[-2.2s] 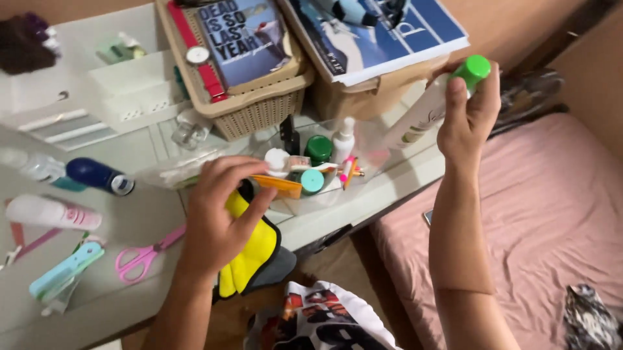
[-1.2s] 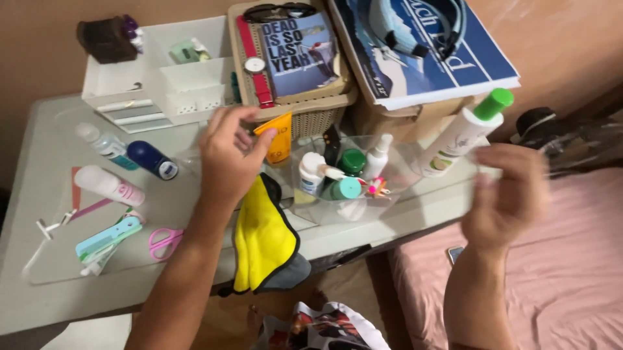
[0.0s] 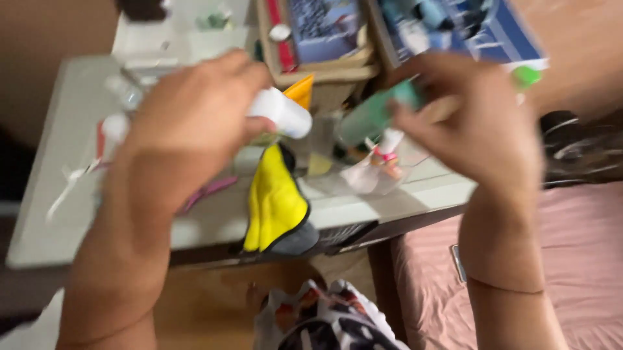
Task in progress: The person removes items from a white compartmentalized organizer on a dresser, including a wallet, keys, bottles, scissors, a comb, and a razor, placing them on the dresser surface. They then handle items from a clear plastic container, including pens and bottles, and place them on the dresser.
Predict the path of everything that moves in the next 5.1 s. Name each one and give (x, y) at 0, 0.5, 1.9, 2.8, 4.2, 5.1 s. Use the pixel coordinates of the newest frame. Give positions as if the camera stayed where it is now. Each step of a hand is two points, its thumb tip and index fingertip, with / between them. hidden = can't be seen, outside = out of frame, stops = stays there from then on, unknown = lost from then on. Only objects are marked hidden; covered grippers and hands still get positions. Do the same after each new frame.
short white bottle with white lid: (280, 113) (191, 181) (178, 173) stops
teal bottle: (378, 115) (219, 195) (223, 190) stops
black tube: (348, 120) (348, 120) (348, 120) (345, 137) (319, 105) (318, 110)
small dark green jar: (365, 138) (365, 138) (365, 138) (362, 137) (484, 161) (440, 141)
small white spray bottle: (389, 142) (389, 142) (389, 142) hidden (506, 161) (458, 157)
left hand: (271, 135)/(260, 99) (184, 188)/(180, 170) (345, 131)/(362, 95) (350, 138)/(355, 126) (323, 111)/(334, 99) (327, 108)/(338, 93)
right hand: (394, 104)/(394, 86) (218, 192)/(211, 172) (376, 154)/(386, 125) (355, 150)/(370, 129) (474, 174)/(488, 152) (463, 153)/(469, 136)

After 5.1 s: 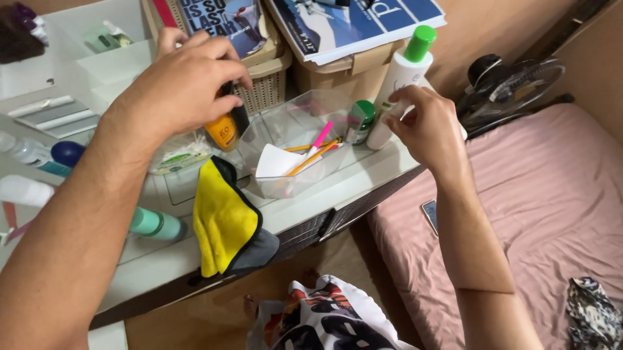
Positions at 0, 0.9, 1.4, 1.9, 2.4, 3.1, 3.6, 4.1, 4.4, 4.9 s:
white panty liner: (278, 162) (281, 161) (92, 224) outside stops
bunch of pencils, pink marker and toothbrush: (315, 151) (315, 151) (315, 151) (293, 157) (292, 155) (286, 116) (274, 160) (302, 197) (270, 214) (287, 224)
left hand: (242, 110)/(250, 91) (267, 128)/(266, 139) unknown
right hand: (390, 120)/(390, 103) (384, 125)/(401, 99) (359, 128)/(355, 121) (318, 148)/(310, 142) (306, 155)/(307, 151) (312, 116)/(311, 109) (299, 189)/(294, 192) (301, 217)/(320, 240) (293, 242)/(286, 255) (282, 243)/(286, 248)

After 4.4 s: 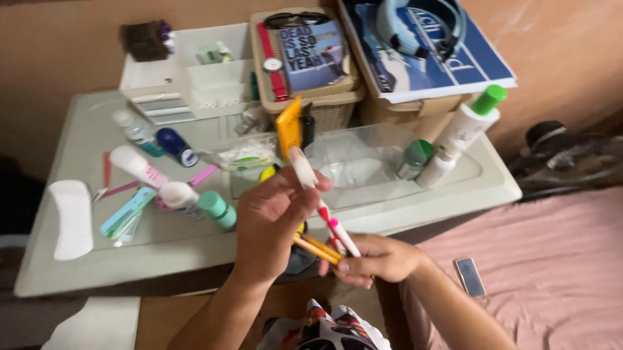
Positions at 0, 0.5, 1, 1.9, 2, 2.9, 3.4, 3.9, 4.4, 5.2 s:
bunch of pencils, pink marker and toothbrush: (329, 233) (332, 247) (281, 265) (308, 277) (309, 277) (73, 207) (112, 181) (101, 189) (105, 207) (105, 207)
left hand: (314, 193)/(320, 185) (258, 248)/(256, 218) (298, 255)/(296, 257) (333, 275)/(315, 283) (333, 272)/(318, 280) (94, 210)/(91, 199) (115, 195)/(107, 183) (99, 199)/(89, 186) (272, 236)/(258, 255) (292, 229)/(298, 226)
right hand: (339, 266)/(329, 276) (325, 264)/(327, 270) (296, 279)/(286, 264) (310, 297)/(318, 295) (311, 295)/(318, 293) (287, 309)/(281, 303) (304, 314)/(297, 310) (307, 302)/(299, 296) (333, 274)/(328, 273) (464, 129)/(488, 117)

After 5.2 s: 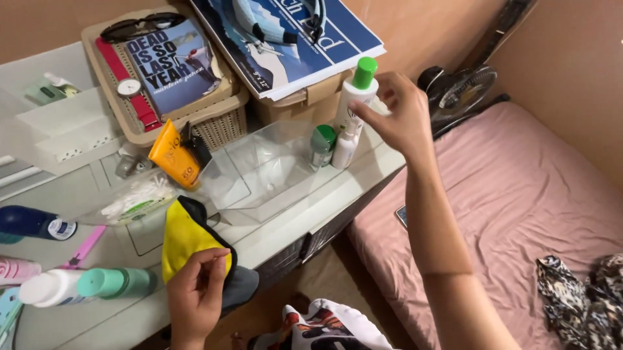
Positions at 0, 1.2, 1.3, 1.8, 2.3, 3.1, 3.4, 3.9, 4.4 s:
white lotion bottle with green cap: (354, 101) (299, 134) (297, 135) (296, 134) (310, 148) (314, 153) stops
small white spray bottle: (345, 148) (345, 148) (345, 148) (345, 148) (345, 148) (344, 151) (378, 126) (252, 162) (282, 168)
left hand: (220, 261)/(227, 255) (224, 264)/(232, 260) (224, 264)/(232, 261) (225, 265)/(232, 262) (226, 266)/(232, 262) (226, 268)/(231, 263) (222, 269)/(229, 266) (216, 275)/(225, 271) (217, 277)/(226, 275)
right hand: (353, 104)/(371, 86) (292, 141)/(298, 116) (291, 140)/(300, 115) (288, 138)/(306, 105) (305, 153)/(317, 120) (353, 143)/(350, 126) (392, 115)/(405, 101) (258, 152)/(254, 140) (285, 132)/(289, 143)

